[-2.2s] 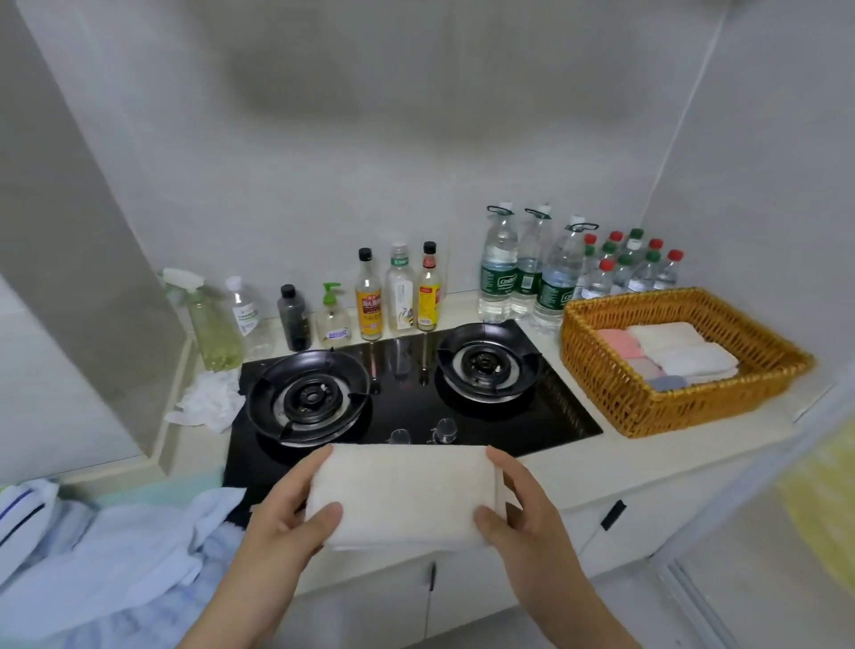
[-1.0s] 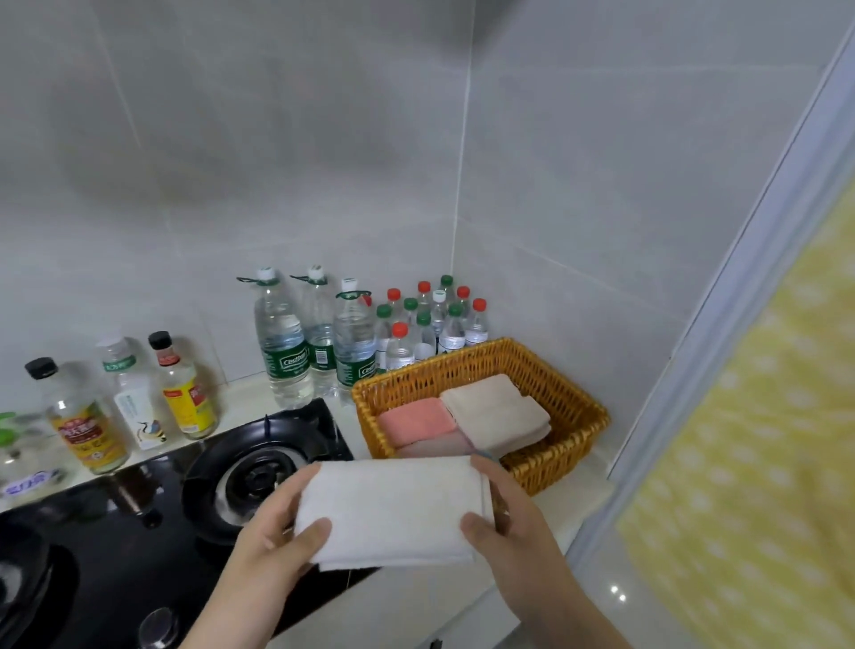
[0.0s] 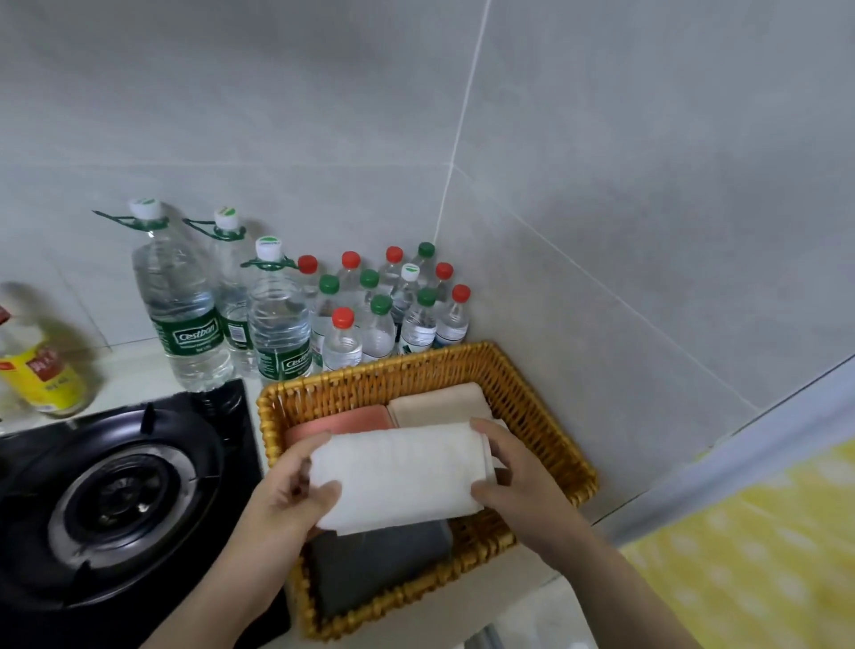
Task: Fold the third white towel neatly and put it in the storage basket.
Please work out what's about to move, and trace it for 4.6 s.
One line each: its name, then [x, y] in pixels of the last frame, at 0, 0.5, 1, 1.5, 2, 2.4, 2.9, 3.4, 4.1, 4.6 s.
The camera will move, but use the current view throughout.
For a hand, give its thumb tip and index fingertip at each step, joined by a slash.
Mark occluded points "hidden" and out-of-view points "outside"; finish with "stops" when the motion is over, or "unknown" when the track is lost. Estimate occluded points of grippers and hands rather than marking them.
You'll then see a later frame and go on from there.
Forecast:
folded white towel: [401, 476] [475, 473] [497, 491] [492, 503] [491, 499] [488, 505] [490, 505] [492, 503] [489, 506] [507, 510]
left hand: [337, 487]/[337, 439] [437, 490]/[432, 458] [479, 510]/[468, 478] [473, 516]/[462, 501] [484, 534]/[468, 499] [474, 538]/[464, 503] [478, 528]/[465, 510] [474, 540]/[476, 494] [465, 530]/[481, 483] [351, 480]/[352, 438]
right hand: [470, 487]/[469, 422] [521, 462]/[495, 416] [534, 476]/[515, 432] [529, 488]/[518, 468] [503, 505]/[484, 465] [506, 517]/[485, 475] [499, 496]/[494, 488] [515, 509]/[486, 475] [515, 508]/[485, 474] [460, 444]/[451, 431]

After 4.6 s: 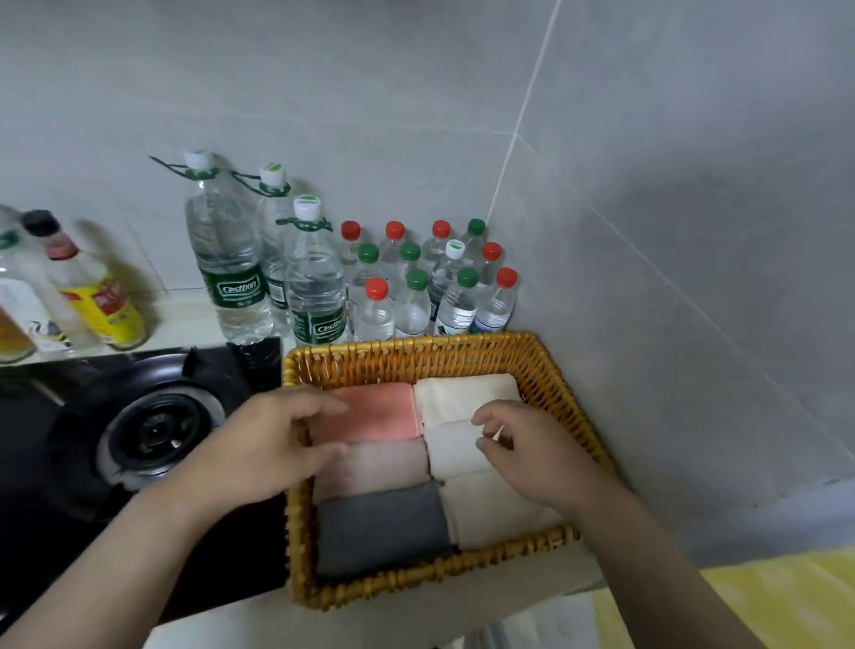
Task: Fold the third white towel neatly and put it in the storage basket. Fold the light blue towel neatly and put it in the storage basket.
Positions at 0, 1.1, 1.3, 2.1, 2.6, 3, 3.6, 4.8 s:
left hand: [350, 457]/[357, 414] outside outside unknown
right hand: [475, 439]/[467, 422] outside/[266, 616] outside unknown

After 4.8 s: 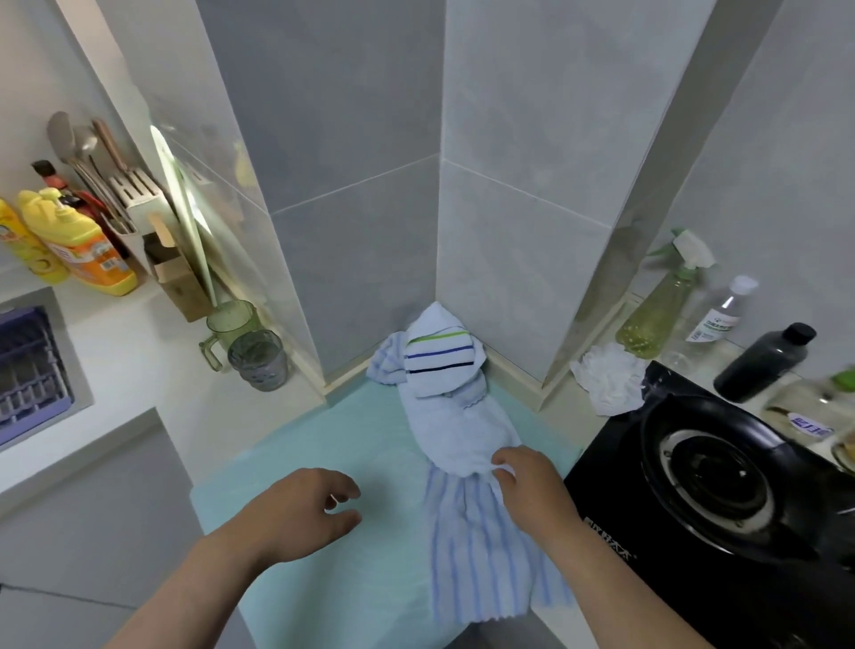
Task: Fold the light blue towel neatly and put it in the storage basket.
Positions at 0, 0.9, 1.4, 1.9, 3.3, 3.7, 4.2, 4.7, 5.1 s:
light blue towel with black, blue and green end stripes: [454, 408] [422, 398] [435, 455] [409, 477] [365, 438] [391, 467] [368, 458] [358, 473] [391, 465]
left hand: [359, 510]/[362, 492] [361, 396]/[375, 366] [364, 388]/[382, 387] [365, 431]/[366, 440] [296, 422]/[268, 435] [255, 546]/[280, 526] [192, 493]/[225, 455] [153, 618]/[234, 561] [238, 516]/[244, 489]
right hand: [501, 470]/[496, 473] [323, 296]/[309, 297] [435, 409]/[424, 411] [434, 476]/[427, 477] [319, 477]/[325, 471] [393, 498]/[382, 501] [348, 531]/[317, 527] [336, 480]/[325, 491] [339, 494]/[309, 519]

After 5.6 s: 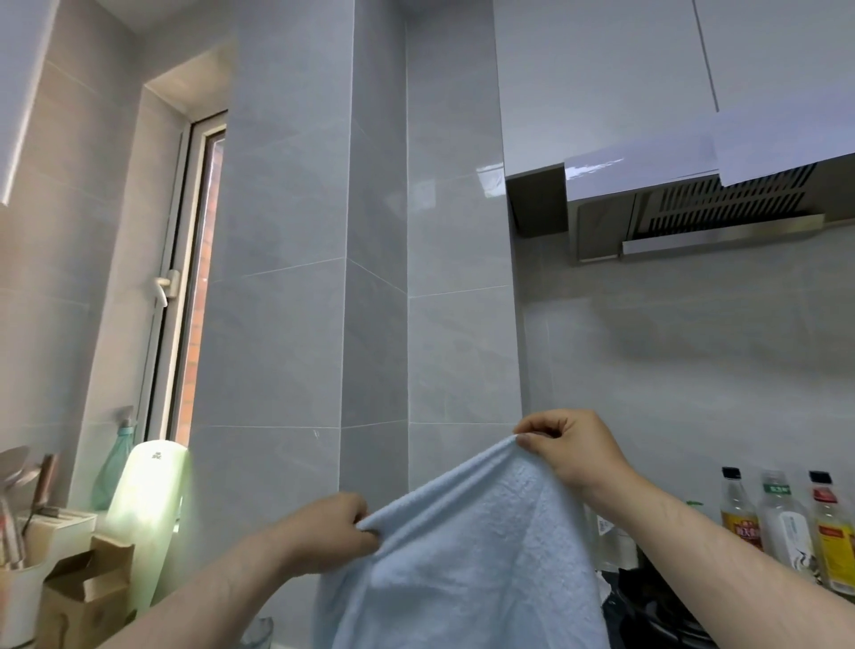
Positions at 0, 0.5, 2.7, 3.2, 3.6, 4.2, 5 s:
light blue towel with black, blue and green end stripes: [468, 562] [461, 582] outside outside outside outside outside
left hand: [379, 537]/[364, 535] [408, 542]/[390, 535] outside unknown
right hand: [516, 437]/[513, 434] [530, 522]/[519, 511] outside outside unknown

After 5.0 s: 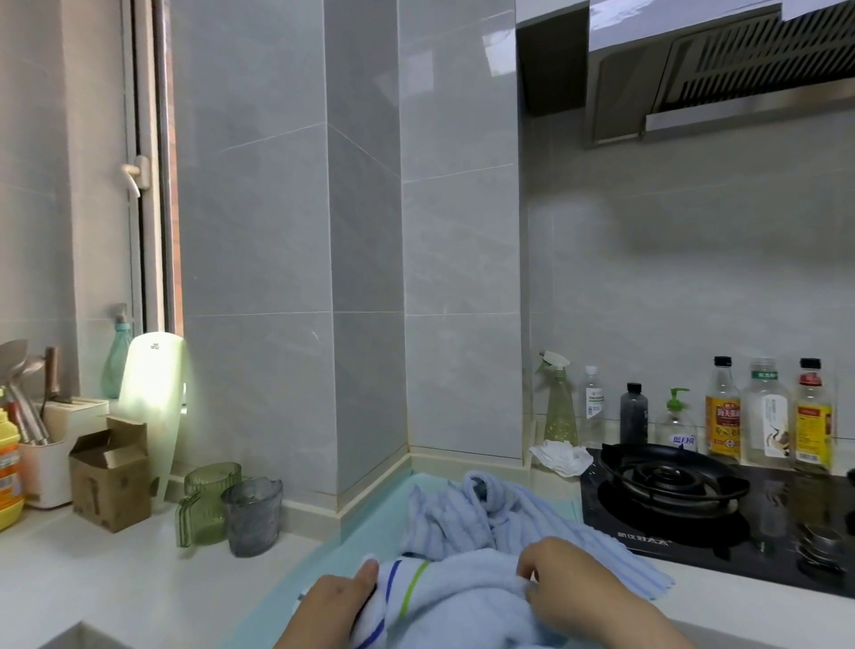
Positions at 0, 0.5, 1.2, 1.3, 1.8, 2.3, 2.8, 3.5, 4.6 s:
light blue towel with black, blue and green end stripes: [454, 602] [421, 611] [431, 614] [433, 615] [435, 639] outside outside outside outside
left hand: [383, 553]/[374, 577] [353, 639]/[357, 598] [353, 558]/[355, 564] [362, 526]/[371, 532] [410, 575]/[423, 561] [420, 586]/[433, 577] [419, 589]/[417, 603] [409, 597]/[409, 596] outside
right hand: [523, 572]/[520, 585] [427, 582]/[425, 587] [493, 544]/[498, 551] [472, 532]/[478, 540] [443, 574]/[443, 573] [434, 585]/[422, 586] [444, 629]/[411, 598] [438, 606]/[421, 592] outside

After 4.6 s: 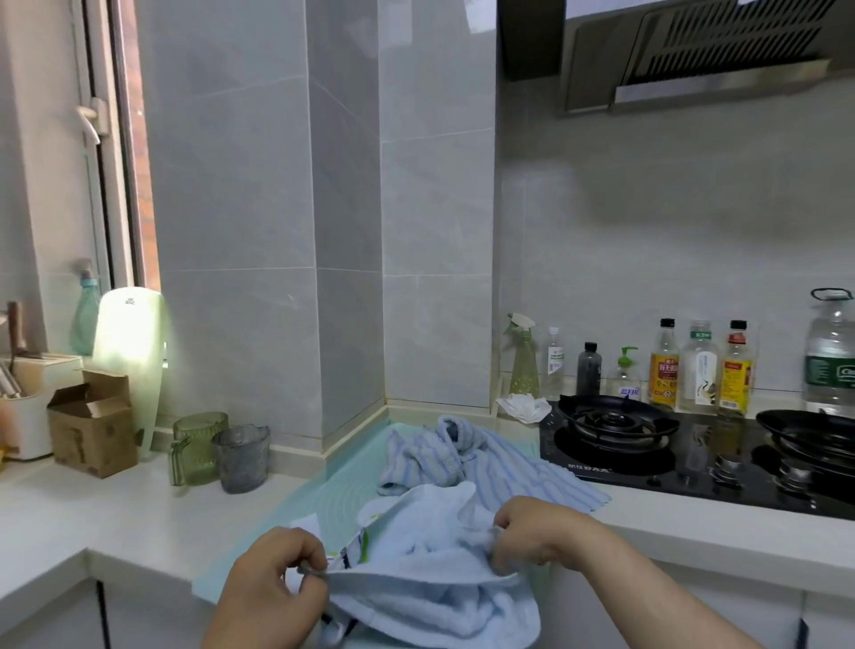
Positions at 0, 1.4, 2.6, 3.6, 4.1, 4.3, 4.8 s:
light blue towel with black, blue and green end stripes: [427, 569] [369, 448] [397, 480] [392, 547] stops
left hand: [308, 581]/[328, 555] [192, 322]/[208, 313] [267, 381]/[282, 373] [255, 565]/[257, 564] [275, 595]/[270, 579] [258, 599]/[260, 581] [259, 583]/[272, 561]
right hand: [502, 563]/[507, 554] [556, 339]/[560, 358] [516, 374]/[512, 372] [528, 558]/[522, 549] [497, 559]/[485, 543] [496, 553]/[498, 551] [502, 561]/[501, 550]

